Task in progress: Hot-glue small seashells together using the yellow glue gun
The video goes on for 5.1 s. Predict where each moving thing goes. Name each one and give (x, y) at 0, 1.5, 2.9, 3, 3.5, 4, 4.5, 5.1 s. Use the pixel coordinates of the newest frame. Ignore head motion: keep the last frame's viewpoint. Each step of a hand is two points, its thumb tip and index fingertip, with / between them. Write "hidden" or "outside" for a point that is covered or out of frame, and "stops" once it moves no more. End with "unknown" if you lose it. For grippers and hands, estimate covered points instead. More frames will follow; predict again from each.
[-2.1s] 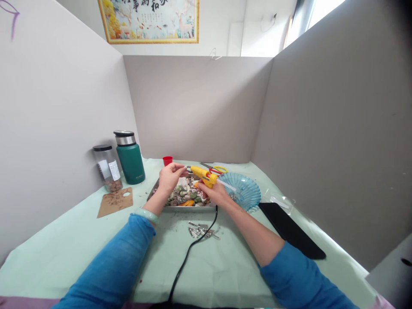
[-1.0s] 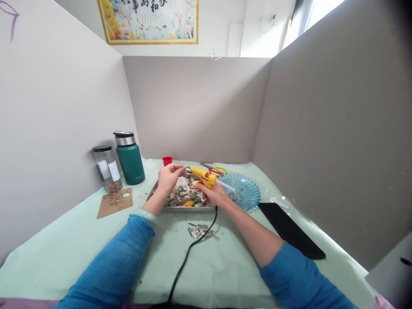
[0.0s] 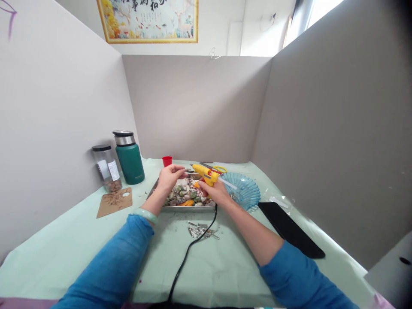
left hand: (188, 169)/(184, 169) (185, 168)/(183, 168) (195, 174)/(190, 175) (192, 173)/(188, 173) (189, 172)/(184, 172) (190, 173)/(187, 172) (188, 170)/(183, 169) (186, 168)/(182, 168)

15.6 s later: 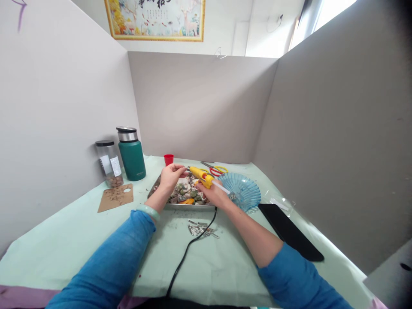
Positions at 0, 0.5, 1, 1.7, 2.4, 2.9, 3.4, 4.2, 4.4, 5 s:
yellow hot glue gun: (203, 177) (217, 170) (213, 172) (217, 170) (218, 169) hidden hidden (216, 171) stops
small green seashell piece: (188, 169) (197, 175) (201, 181) (197, 182) (202, 177) stops
left hand: (188, 167)/(184, 168) (196, 177)/(195, 176) (199, 183)/(200, 181) (198, 188)/(198, 184) (202, 184)/(201, 175) (206, 180)/(204, 176) (206, 180)/(202, 178) (202, 180)/(201, 175) (202, 181)/(202, 175) (204, 180)/(205, 175)
right hand: (197, 184)/(198, 182) (205, 174)/(208, 176) (202, 182)/(202, 179) (206, 178)/(208, 174) (205, 177)/(209, 173) unknown

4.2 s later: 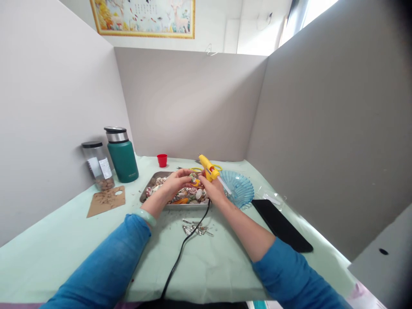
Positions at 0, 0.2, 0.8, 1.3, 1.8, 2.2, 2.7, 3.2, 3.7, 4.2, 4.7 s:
left hand: (196, 179)/(194, 174) (196, 180)/(196, 174) (197, 179)/(199, 174) (198, 180)/(198, 175) (198, 179)/(197, 174) (195, 179)/(193, 172) (195, 179)/(189, 177) (195, 173)/(190, 174) (192, 176)/(194, 175) (194, 179)/(195, 180) (187, 176)/(188, 180)
right hand: (199, 176)/(201, 174) (199, 175)/(201, 174) (198, 176)/(200, 176) (198, 177)/(200, 177) (199, 174)/(201, 174) (200, 176)/(203, 173) (195, 178)/(199, 174) (196, 178)/(200, 172) (196, 176)/(197, 181) (197, 176)/(195, 179) (200, 170)/(199, 182)

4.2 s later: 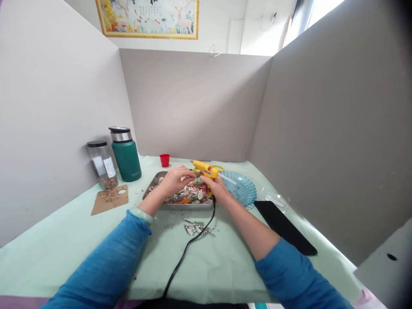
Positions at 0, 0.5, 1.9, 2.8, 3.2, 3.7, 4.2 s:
small green seashell piece: (197, 175) (192, 176) (186, 168) (189, 172) (187, 175) (192, 177) (195, 179)
left hand: (197, 180)/(197, 180) (189, 176)/(190, 180) (190, 174)/(187, 171) (189, 175)/(186, 174) (182, 177)/(184, 178) (185, 179)/(189, 180) (191, 181)/(195, 182)

